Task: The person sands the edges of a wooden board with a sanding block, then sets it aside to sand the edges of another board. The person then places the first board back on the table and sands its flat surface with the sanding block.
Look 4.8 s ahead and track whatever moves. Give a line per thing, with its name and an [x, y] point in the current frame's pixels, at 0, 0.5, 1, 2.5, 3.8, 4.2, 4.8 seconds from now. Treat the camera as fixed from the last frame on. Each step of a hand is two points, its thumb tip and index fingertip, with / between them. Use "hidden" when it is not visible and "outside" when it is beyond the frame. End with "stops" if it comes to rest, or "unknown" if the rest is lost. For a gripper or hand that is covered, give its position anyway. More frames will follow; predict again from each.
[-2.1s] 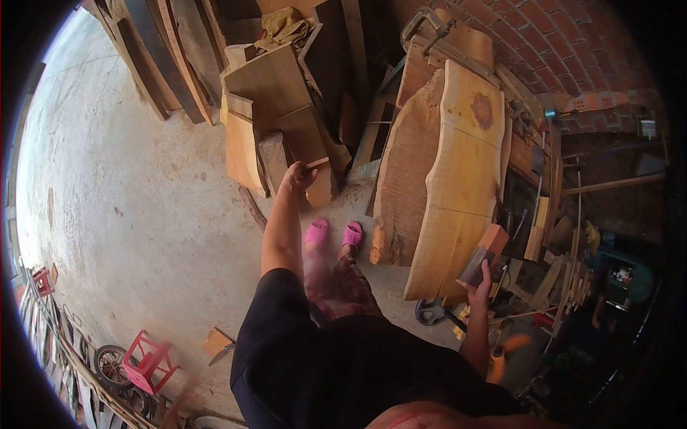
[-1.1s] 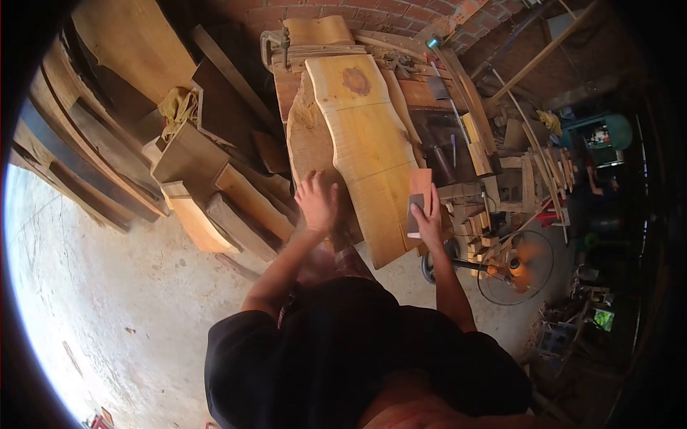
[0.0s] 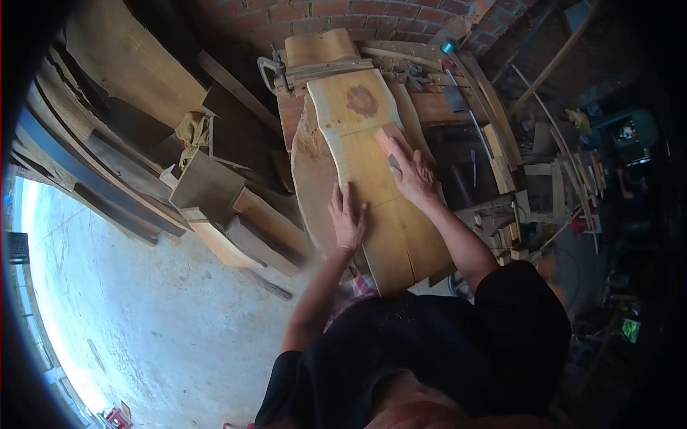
sanding block with dark sandpaper: [394, 150] [371, 151] [370, 96] [347, 155] [333, 81] [408, 232] [369, 110]
left hand: [364, 206]/[345, 185] [366, 219]/[340, 203] [370, 220]/[339, 199] [361, 226]/[342, 206] [357, 208]/[346, 206] [364, 207]/[351, 217] [357, 197]/[351, 215]
right hand: [395, 170]/[395, 140] [373, 168]/[367, 139] [369, 109]/[369, 83] [355, 178]/[345, 149] [336, 99]/[329, 73] [406, 246]/[403, 220] [373, 134]/[370, 104]

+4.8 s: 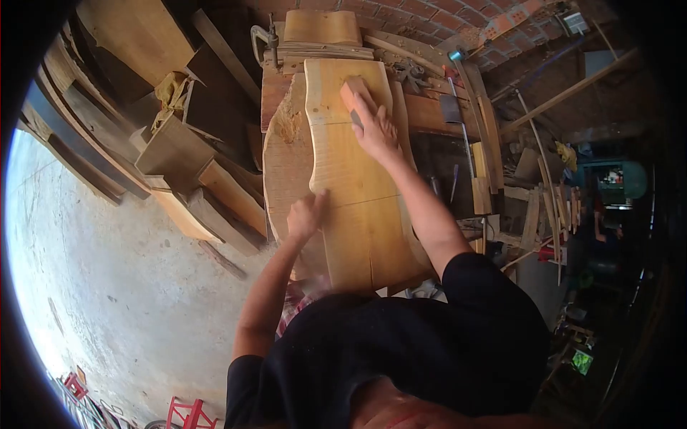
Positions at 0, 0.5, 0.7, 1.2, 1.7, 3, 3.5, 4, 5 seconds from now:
sanding block with dark sandpaper: [359, 103] [380, 115] [377, 62] [400, 242] [376, 57] [407, 236] [374, 52] [405, 247] [361, 218]
right hand: [356, 130]/[361, 97] [378, 135]/[385, 104] [374, 78]/[382, 52] [394, 256]/[406, 232] [373, 76]/[380, 52] [398, 252]/[412, 227] [369, 69]/[379, 43] [396, 253]/[413, 229] [358, 238]/[363, 208]

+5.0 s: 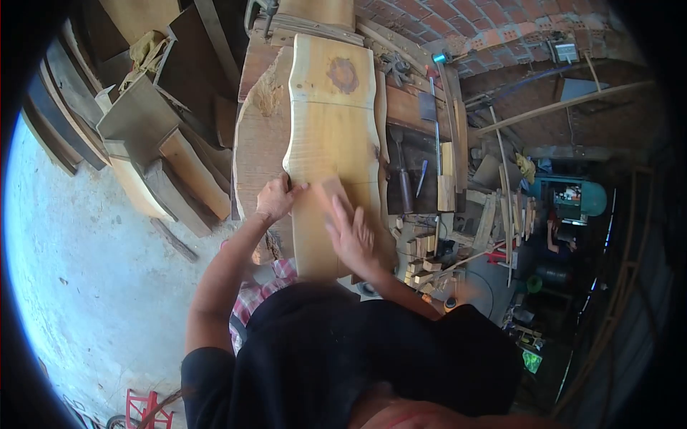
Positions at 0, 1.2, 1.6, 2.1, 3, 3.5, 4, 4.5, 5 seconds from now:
sanding block with dark sandpaper: [335, 202] [301, 37] [306, 154] [297, 35] [307, 26] [312, 205] [312, 20] [322, 168] [311, 35]
left hand: [306, 186]/[288, 192] [290, 171]/[286, 188] [280, 168]/[288, 180] [283, 171]/[284, 177] [287, 169]/[287, 178] [283, 169]/[290, 181] [290, 169]/[290, 178] stops
right hand: [330, 222]/[339, 191] [301, 58]/[309, 26] [304, 183]/[309, 146] [297, 54]/[303, 22] [304, 43]/[315, 15] [310, 223]/[315, 189] [310, 35]/[318, 8] [318, 191]/[323, 155] [305, 58]/[317, 29]

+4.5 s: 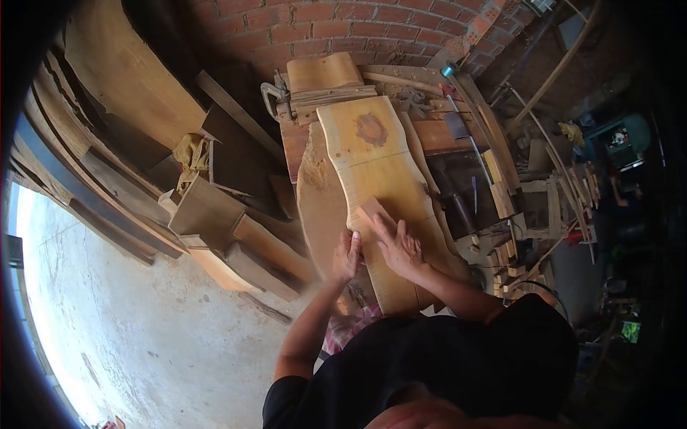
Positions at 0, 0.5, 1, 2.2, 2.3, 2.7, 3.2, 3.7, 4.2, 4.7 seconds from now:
sanding block with dark sandpaper: [379, 221] [328, 107] [323, 100] [344, 154] [324, 118] [354, 170] [320, 92] [406, 240] [354, 111] [411, 211]
left hand: [356, 232]/[357, 238] [354, 231]/[355, 238] [368, 238]/[354, 240] [368, 238]/[355, 239] [368, 236]/[355, 237] [369, 239]/[356, 239] [367, 237]/[355, 239] [374, 241]/[354, 238] [366, 229]/[356, 240] [373, 240]/[352, 238]
right hand: [382, 241]/[376, 210] [332, 129]/[329, 100] [330, 119]/[325, 90] [347, 176]/[345, 144] [329, 137]/[327, 108] [360, 193]/[356, 160] [323, 113]/[323, 85] [407, 258]/[405, 229] [357, 134]/[356, 107] [413, 232]/[415, 203]

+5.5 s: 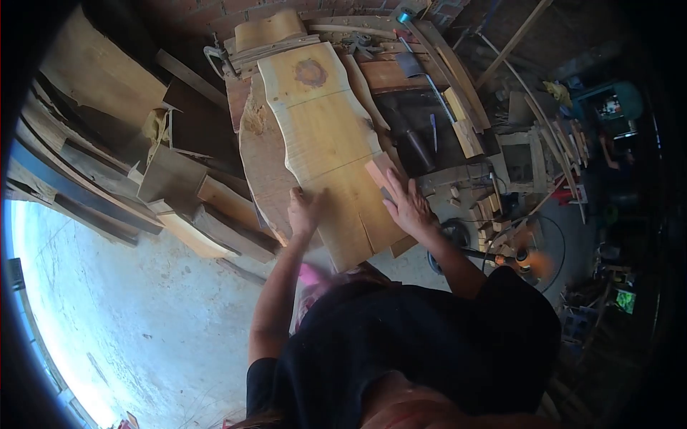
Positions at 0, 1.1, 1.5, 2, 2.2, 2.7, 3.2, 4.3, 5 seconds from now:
sanding block with dark sandpaper: [385, 177] [382, 209] [426, 197] [391, 172] [394, 166] [381, 165] [432, 217] [442, 225] [444, 228]
wide yellow live-edge board with a knot: [327, 153] [310, 186] [349, 185] [335, 171] [334, 170] [329, 164] [324, 168] [312, 171] [314, 175]
left hand: [321, 191]/[302, 194] [333, 243]/[318, 225] [353, 243]/[333, 223] [320, 248]/[298, 247] [317, 256]/[292, 253] [319, 253]/[291, 253] [292, 252]/[277, 251] [266, 256]/[254, 253] [270, 261]/[264, 259]
right hand: [387, 201]/[390, 168] [400, 215]/[374, 214] [446, 200]/[415, 198] [390, 175]/[384, 173] [391, 170]/[390, 161] [376, 171]/[379, 156] [427, 221]/[431, 209] [452, 223]/[438, 220] [456, 219]/[443, 219]

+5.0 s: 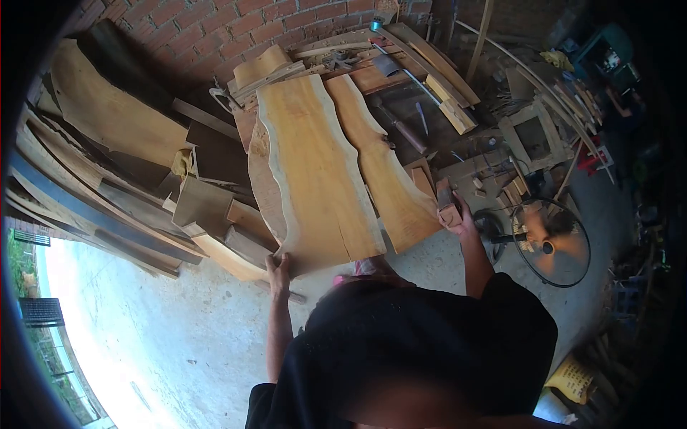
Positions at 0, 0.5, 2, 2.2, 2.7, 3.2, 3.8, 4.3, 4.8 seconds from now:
sanding block with dark sandpaper: [448, 203] [447, 188] [385, 195] [370, 202] [302, 124] [288, 99] [263, 72] [266, 83] [293, 115]
wide yellow live-edge board with a knot: [313, 174] [318, 174] [322, 164] [317, 168] [310, 150] [309, 145] [306, 138] stops
left hand: [283, 253]/[279, 254] [287, 257]/[284, 257] [307, 247]/[291, 250] [309, 246]/[285, 242] [317, 188]/[297, 175] [308, 166]/[290, 154] [296, 152]/[282, 142] stops
right hand: [457, 190]/[445, 194] [455, 179]/[443, 180] [378, 203]/[389, 190] [369, 217]/[379, 188] [310, 139]/[296, 116] [296, 115]/[286, 91] [268, 86]/[261, 68] [273, 97]/[265, 78] [299, 128]/[289, 104]

